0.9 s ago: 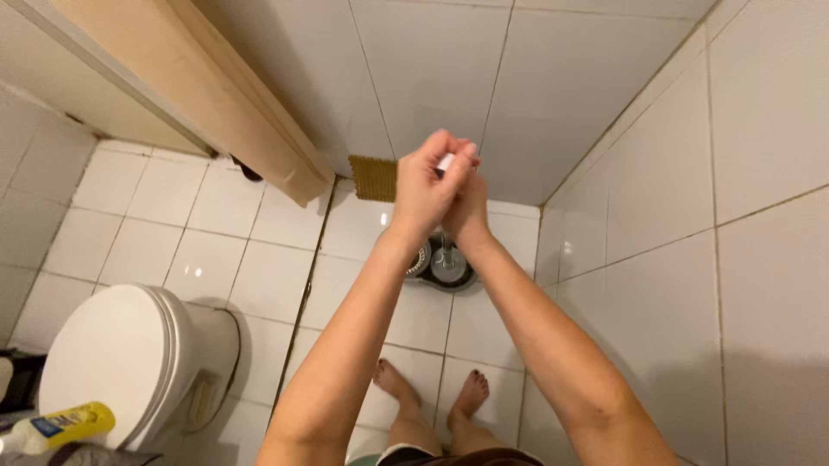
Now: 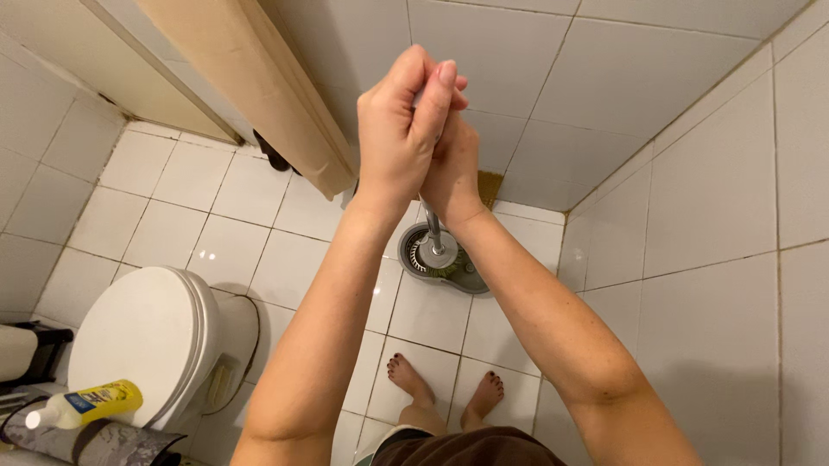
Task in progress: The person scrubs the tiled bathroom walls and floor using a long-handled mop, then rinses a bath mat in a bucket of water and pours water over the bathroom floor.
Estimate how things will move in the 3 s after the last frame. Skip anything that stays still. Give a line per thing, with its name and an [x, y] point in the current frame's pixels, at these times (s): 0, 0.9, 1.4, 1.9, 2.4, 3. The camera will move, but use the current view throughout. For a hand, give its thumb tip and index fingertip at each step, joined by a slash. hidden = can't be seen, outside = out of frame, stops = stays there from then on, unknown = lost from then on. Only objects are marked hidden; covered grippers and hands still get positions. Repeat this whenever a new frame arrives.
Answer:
long-handled spin mop: [433, 229] [408, 232] hidden hidden hidden hidden
left hand: [448, 65]/[440, 100] [432, 98]/[429, 127] [427, 177]/[422, 193] [428, 171]/[422, 189] [433, 162]/[435, 170] [435, 167]/[434, 176]
right hand: [398, 125]/[414, 113] [374, 180]/[380, 161] [391, 233]/[397, 204] [391, 232]/[395, 216] [398, 226]/[407, 198] [389, 220]/[403, 189]

